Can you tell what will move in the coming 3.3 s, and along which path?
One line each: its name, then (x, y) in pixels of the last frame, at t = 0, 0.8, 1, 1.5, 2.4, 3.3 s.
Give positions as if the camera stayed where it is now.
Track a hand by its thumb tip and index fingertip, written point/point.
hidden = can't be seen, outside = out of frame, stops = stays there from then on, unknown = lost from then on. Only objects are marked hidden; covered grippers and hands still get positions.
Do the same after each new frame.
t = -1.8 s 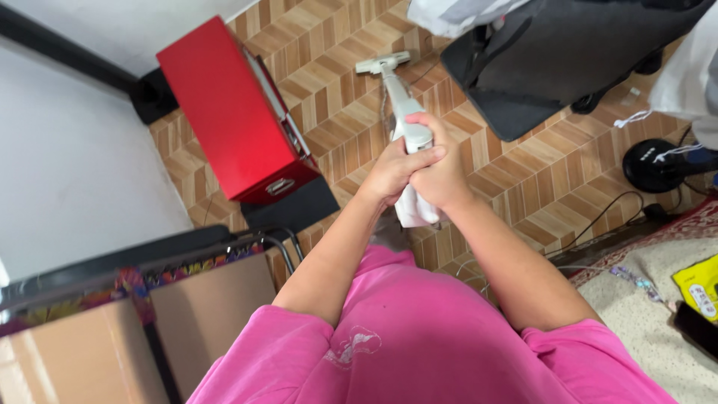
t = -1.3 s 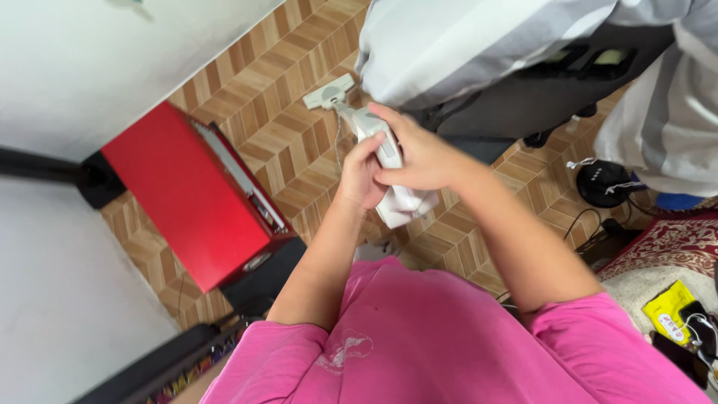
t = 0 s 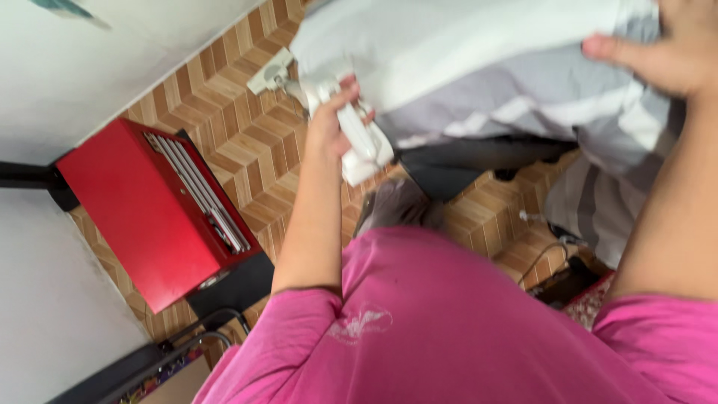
white stick vacuum cleaner: (331, 103) (325, 81) (324, 86) (307, 78) (319, 7) outside
office chair draped with a grey and white striped sheet: (505, 95) (524, 85) (521, 81) (493, 67) (508, 2) hidden
left hand: (355, 90)/(354, 76) (365, 100)/(360, 73) (367, 103)/(362, 73) (362, 99)/(361, 67) outside outside
right hand: (589, 50)/outside (609, 105)/outside (610, 104)/(656, 5) (507, 100)/outside outside unknown

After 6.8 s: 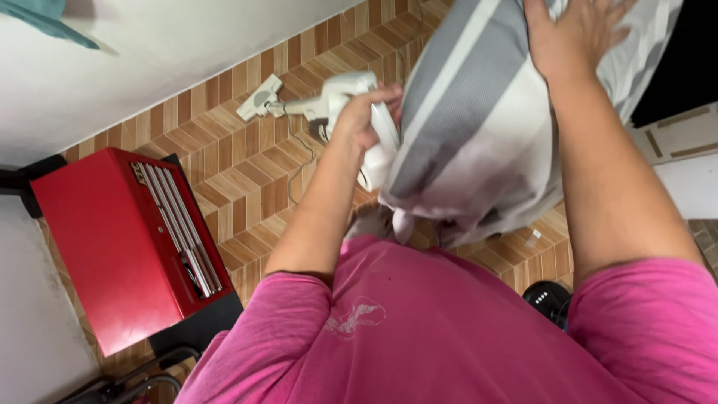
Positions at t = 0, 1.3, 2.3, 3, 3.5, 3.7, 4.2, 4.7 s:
white stick vacuum cleaner: (340, 99) (348, 81) (320, 77) (337, 156) (374, 180) (372, 178) (338, 174) (297, 242)
office chair draped with a grey and white striped sheet: (510, 129) (530, 72) (499, 88) (417, 176) stops
left hand: (395, 93)/(386, 85) (411, 91)/(411, 77) (384, 74)/(383, 61) (392, 151)/(393, 148) (431, 175)/(443, 184) (432, 179)/(440, 184) (380, 173)/(389, 180) (330, 303)/(355, 276)
right hand: outside (486, 45)/outside (504, 3)/outside (383, 187)/(372, 170) (429, 176)/(418, 192) (421, 182)/(415, 197) (370, 182)/(364, 195) (326, 292)/(329, 269)

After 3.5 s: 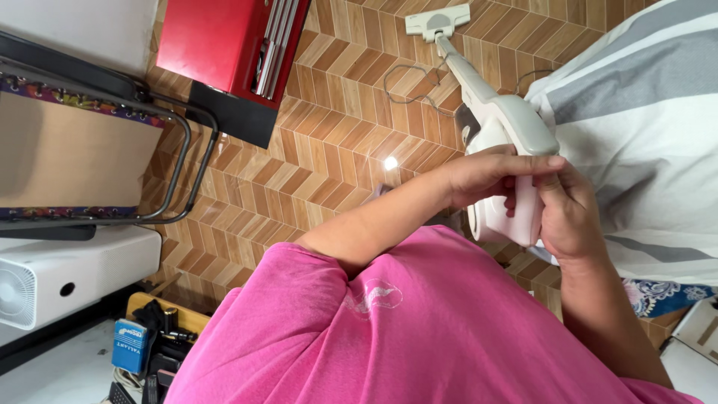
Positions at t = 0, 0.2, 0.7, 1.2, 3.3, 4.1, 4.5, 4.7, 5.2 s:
white stick vacuum cleaner: (496, 118) (496, 115) (465, 86) (374, 110) (368, 282) (292, 144) (310, 69) (316, 54) outside
left hand: (555, 160)/(548, 180) (550, 165)/(543, 178) (504, 119)/(498, 135) (357, 180)/(391, 183) unknown
right hand: (545, 161)/(518, 166) (533, 159)/(511, 168) (482, 120)/(465, 127) (358, 171)/(375, 158) (370, 293)/(391, 268) (304, 192)/(310, 172) (318, 110)/(322, 99) (336, 95)/(335, 83) (355, 21)/(351, 7)

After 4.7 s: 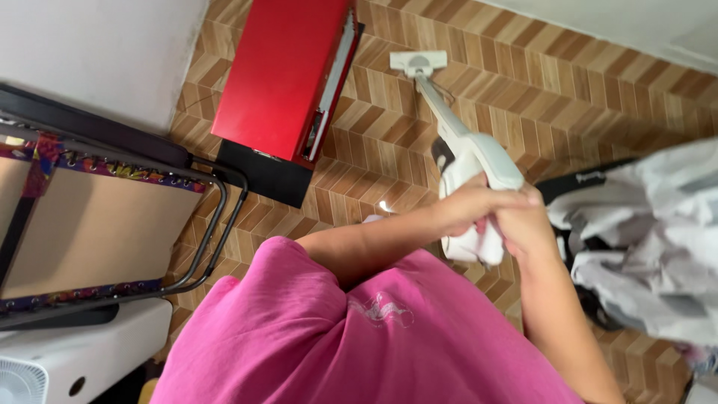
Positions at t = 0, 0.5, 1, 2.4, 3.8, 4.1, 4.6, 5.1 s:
white stick vacuum cleaner: (469, 155) (488, 80) (519, 77) (553, 82) (529, 126) (547, 169) (557, 236) (648, 292)
left hand: (526, 194)/(518, 189) (531, 105)/(529, 116) (554, 93)/(536, 94) (583, 84)/(571, 91) (564, 147)/(561, 141) (600, 186)/(597, 180) (617, 253)/(618, 253) outside
right hand: (487, 192)/(482, 181) (492, 123)/(485, 110) (640, 131)/(632, 107) (664, 124)/outside (535, 162)/(529, 121) (573, 206)/(555, 168) (582, 269)/(561, 233) (702, 326)/(663, 281)

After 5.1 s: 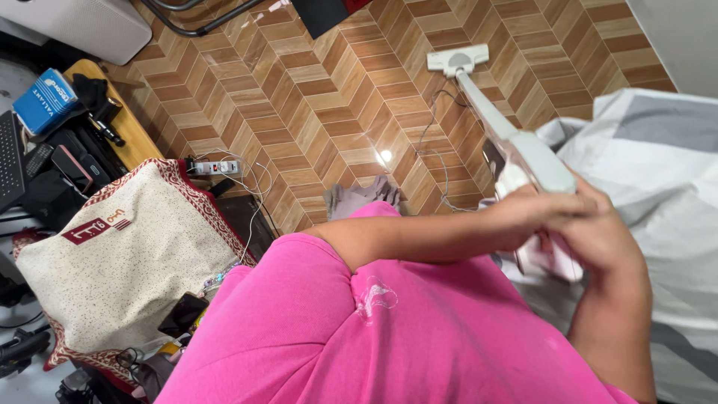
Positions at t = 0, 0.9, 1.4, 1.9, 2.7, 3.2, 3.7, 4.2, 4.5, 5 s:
white stick vacuum cleaner: (518, 155) (506, 151) (513, 132) (487, 84) (478, 148) (488, 153) (456, 114) (381, 49) (369, 33) (298, 32)
left hand: (584, 200)/(591, 207) (550, 168)/(550, 182) (562, 157)/(559, 166) (521, 105)/(519, 118) (517, 164)/(520, 168) (528, 166)/(528, 176) (501, 112)/(516, 116) (413, 27)/(431, 30) outside/(417, 1) (326, 13)/(317, 33)
right hand: (537, 215)/(539, 165) (520, 204)/(517, 177) (520, 186)/(519, 169) (490, 132)/(489, 122) (495, 206)/(489, 181) (503, 210)/(500, 193) (533, 172)/(501, 137) (491, 67)/(438, 56) (462, 19)/(413, 25) (362, 23)/(335, 22)

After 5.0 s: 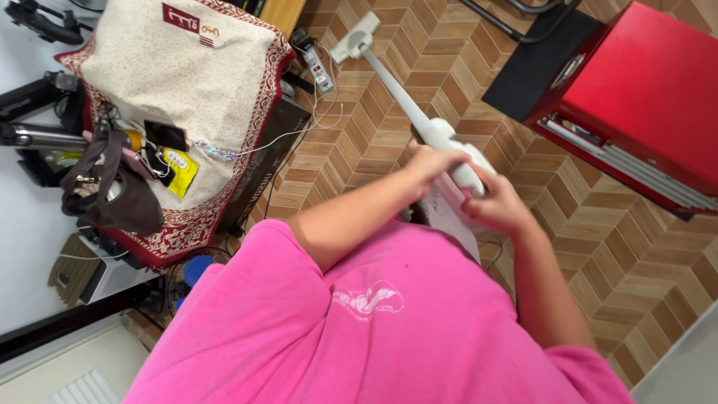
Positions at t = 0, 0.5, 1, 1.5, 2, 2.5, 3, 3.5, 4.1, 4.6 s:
white stick vacuum cleaner: (440, 138) (428, 92) (410, 43) (445, 27) (492, 35) outside outside outside (455, 10) (463, 26)
left hand: (470, 154)/(455, 147) (464, 114)/(454, 112) (429, 65)/(425, 66) (459, 42)/(420, 40) (510, 43)/(469, 38) outside outside/(382, 16) (360, 214)/(348, 218) (445, 286)/(436, 287) (498, 41)/(456, 14)
right hand: (467, 203)/(461, 173) (460, 149)/(461, 133) (433, 90)/(438, 81) (479, 74)/(481, 61) (528, 79)/(530, 62) outside (446, 11)/outside (431, 15)/(430, 4) (486, 41)/(482, 28) (487, 75)/(476, 58)

